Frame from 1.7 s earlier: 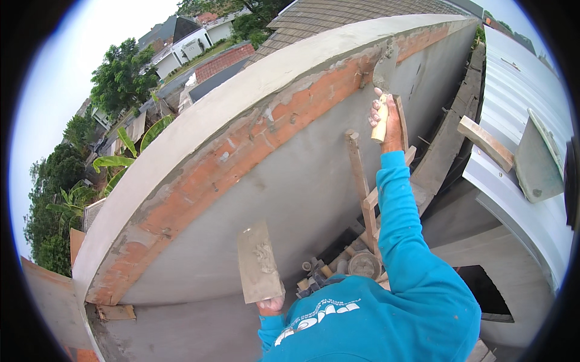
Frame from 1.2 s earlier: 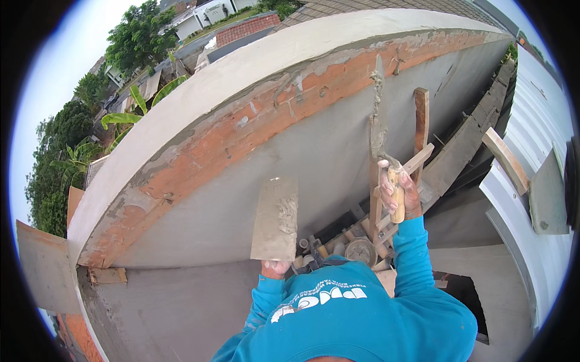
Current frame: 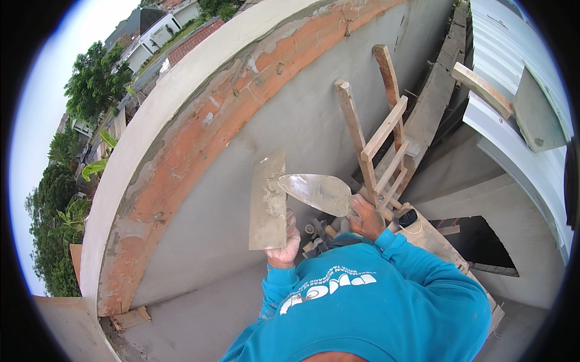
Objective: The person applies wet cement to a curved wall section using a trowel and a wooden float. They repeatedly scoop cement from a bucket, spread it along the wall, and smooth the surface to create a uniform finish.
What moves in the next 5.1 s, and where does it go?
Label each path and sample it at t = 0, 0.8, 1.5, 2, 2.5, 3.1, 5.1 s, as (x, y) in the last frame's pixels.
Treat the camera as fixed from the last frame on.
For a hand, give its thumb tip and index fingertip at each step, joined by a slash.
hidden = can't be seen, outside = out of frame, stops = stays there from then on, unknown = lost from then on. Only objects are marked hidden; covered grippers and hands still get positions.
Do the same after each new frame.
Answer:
pointed metal trowel with wooden handle: (322, 194) (343, 66) (324, 192) (344, 44) (263, 79) (181, 154) (369, 228)
rectangular wooden float: (268, 201) (261, 214) (263, 213) (252, 232) (248, 241) (248, 249) (332, 233)
left hand: (262, 217)/(273, 203) (256, 232)/(265, 220) (253, 231)/(263, 217) (248, 249)/(255, 238) (246, 258)/(252, 247) (246, 269)/(248, 253) (324, 237)/(327, 236)
right hand: (349, 215)/(346, 197) (344, 90)/(332, 86) (345, 209)/(346, 197) (346, 75)/(327, 74) (264, 139)/(257, 136) (220, 192)/(219, 176) (364, 245)/(368, 246)

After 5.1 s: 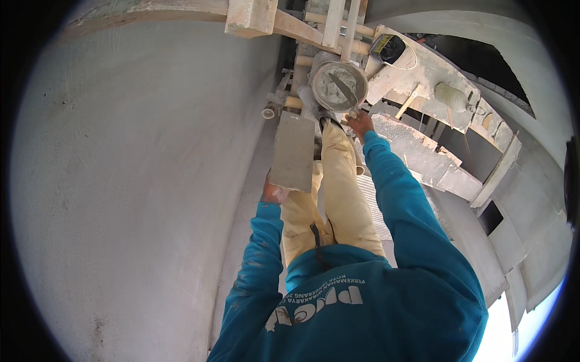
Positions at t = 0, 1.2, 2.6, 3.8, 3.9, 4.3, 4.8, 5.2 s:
rectangular wooden float: (294, 151) (270, 196) hidden hidden hidden hidden hidden hidden
left hand: (285, 169)/(288, 158) (238, 259)/(259, 217) outside unknown
right hand: (349, 118)/(354, 114) (311, 193)/(270, 174) unknown

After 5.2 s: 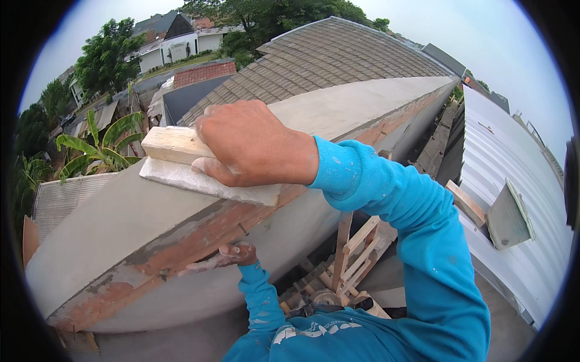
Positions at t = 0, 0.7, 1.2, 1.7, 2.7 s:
rectangular wooden float: (195, 166) (291, 115) (71, 296) (345, 102) (30, 238)
right hand: (210, 162)/(226, 141) (294, 115)/(308, 104) (87, 278)/(84, 264) (346, 102)/(351, 91) (35, 253)/(30, 208)

